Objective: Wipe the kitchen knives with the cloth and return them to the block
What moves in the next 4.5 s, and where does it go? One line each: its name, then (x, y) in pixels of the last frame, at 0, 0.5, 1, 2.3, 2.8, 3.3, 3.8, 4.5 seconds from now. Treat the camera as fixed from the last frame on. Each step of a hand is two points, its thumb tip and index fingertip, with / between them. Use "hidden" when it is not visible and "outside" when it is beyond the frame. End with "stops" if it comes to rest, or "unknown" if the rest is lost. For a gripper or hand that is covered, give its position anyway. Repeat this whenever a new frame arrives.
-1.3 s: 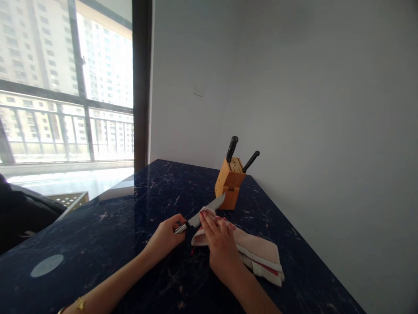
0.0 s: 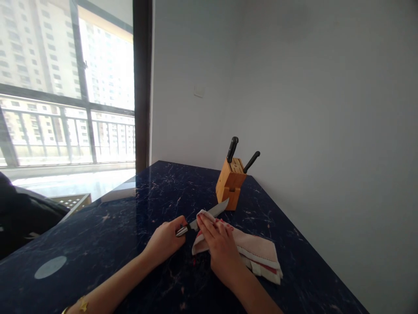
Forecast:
black-handled chef's knife: (199, 221) (203, 225) (205, 226) (205, 226) (206, 229) (204, 225) (199, 217) (205, 233)
pink and red cloth: (242, 245) (257, 247) (259, 248) (259, 247) (259, 245) (261, 246) (255, 246) (257, 250)
left hand: (182, 234)/(184, 235) (180, 238)/(187, 234) (184, 238)/(188, 238) (182, 241)/(188, 237) (182, 242)/(188, 238) (187, 245)/(189, 238) (187, 232)/(185, 232) (185, 244)/(191, 240)
right hand: (217, 246)/(199, 217) (234, 233)/(223, 202) (236, 226)/(232, 200) (230, 221)/(229, 203) (241, 214)/(241, 211) (246, 214)/(248, 208) (231, 216)/(232, 212) (224, 218)/(224, 217)

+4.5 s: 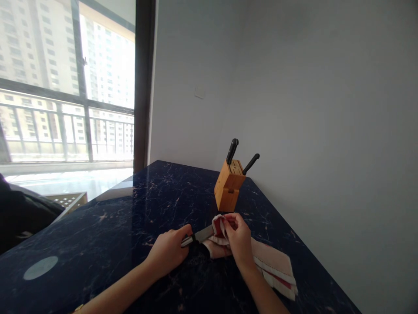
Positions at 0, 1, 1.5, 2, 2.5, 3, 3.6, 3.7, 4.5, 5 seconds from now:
black-handled chef's knife: (204, 234) (204, 225) (204, 227) (205, 220) (207, 220) (208, 219) (208, 220) (208, 221) (211, 229) (210, 224)
pink and red cloth: (255, 252) (250, 245) (249, 246) (237, 248) (236, 248) (238, 249) stops
left hand: (184, 245)/(190, 241) (183, 240)/(187, 238) (187, 240)/(188, 240) (186, 237)/(188, 237) (186, 238)/(186, 239) (190, 236)/(189, 237) (191, 238)/(191, 237) (190, 238)/(191, 237) (191, 243)/(190, 241) (190, 242)/(190, 241)
right hand: (224, 219)/(223, 219) (228, 228)/(223, 205) (227, 222)/(220, 207) (205, 242)/(194, 225) (202, 243)/(195, 231) (206, 233)/(204, 233) (206, 236)/(202, 238) stops

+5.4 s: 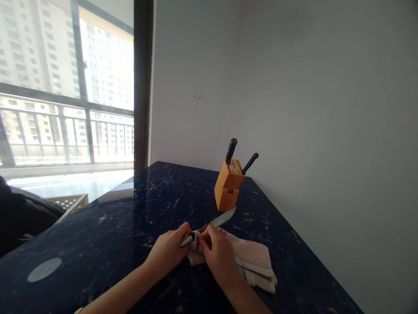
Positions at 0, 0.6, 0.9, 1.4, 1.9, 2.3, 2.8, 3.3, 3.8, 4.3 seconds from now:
black-handled chef's knife: (209, 225) (210, 227) (210, 229) (207, 223) (210, 229) (211, 228) (208, 223) (196, 214) stops
left hand: (189, 243)/(189, 241) (189, 243)/(190, 242) (189, 244)/(189, 243) (188, 240)/(189, 238) (189, 243)/(189, 243) (190, 242)/(190, 242) (188, 240)/(189, 239) (188, 221)/(189, 230) (189, 225)/(186, 228) (190, 228)/(191, 223)
right hand: (205, 240)/(202, 241) (205, 240)/(203, 242) (205, 240)/(203, 241) (205, 238)/(202, 241) (207, 236)/(204, 238) (206, 238)/(203, 239) (205, 238)/(202, 240) (206, 238)/(202, 239) (208, 231)/(206, 232) (214, 225)/(213, 221)

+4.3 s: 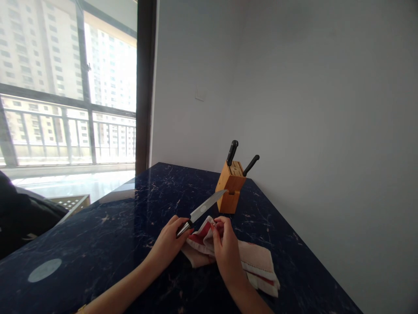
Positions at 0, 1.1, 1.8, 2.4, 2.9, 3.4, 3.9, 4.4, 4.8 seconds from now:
black-handled chef's knife: (199, 212) (206, 218) (205, 215) (203, 220) (204, 222) (204, 223) (203, 221) (206, 225) (204, 226)
left hand: (191, 229)/(192, 224) (189, 238)/(193, 235) (187, 235)/(190, 233) (188, 236)/(189, 234) (189, 236)/(191, 234) (190, 237)/(192, 235) stops
right hand: (215, 227)/(214, 223) (211, 233)/(205, 213) (208, 239)/(194, 218) (215, 238)/(200, 215) (225, 238)/(215, 208) (224, 239)/(213, 210) (208, 240)/(203, 214) (212, 235)/(202, 226) (216, 233)/(208, 225)

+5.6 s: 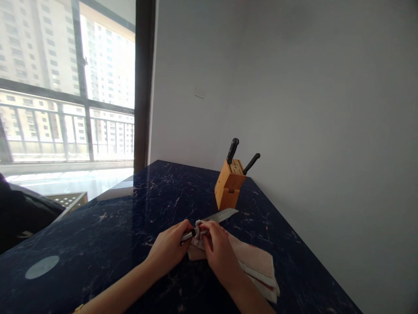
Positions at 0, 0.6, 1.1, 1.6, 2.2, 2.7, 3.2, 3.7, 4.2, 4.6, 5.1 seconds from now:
pink and red cloth: (238, 254) (242, 253) (241, 252) (246, 253) stops
right hand: (209, 237)/(199, 227) (219, 230)/(213, 212) (216, 231)/(210, 212) (220, 229)/(213, 210) (234, 220)/(231, 206) (233, 220)/(232, 206) (237, 220)/(237, 208) (236, 220)/(234, 208) (236, 219)/(234, 205) (232, 220)/(229, 206) (223, 227)/(214, 212)

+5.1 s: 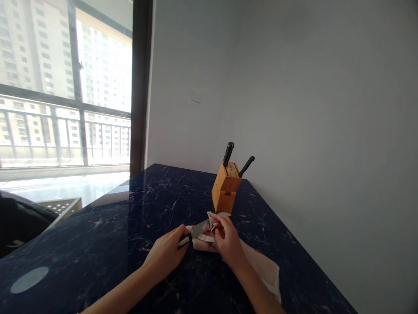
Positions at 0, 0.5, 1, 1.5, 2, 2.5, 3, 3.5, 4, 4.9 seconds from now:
black-handled chef's knife: (201, 228) (202, 227) (202, 228) (201, 228) (201, 227) (204, 229) (203, 225) (204, 223) (204, 224) (209, 232)
right hand: (220, 229)/(211, 215) (220, 229)/(213, 217) (231, 222)/(230, 213) (215, 233)/(207, 222) (209, 236)/(205, 221) (211, 234)/(205, 225) (205, 240)/(198, 220) (203, 244)/(193, 222) (200, 244)/(190, 228) (204, 236)/(199, 235)

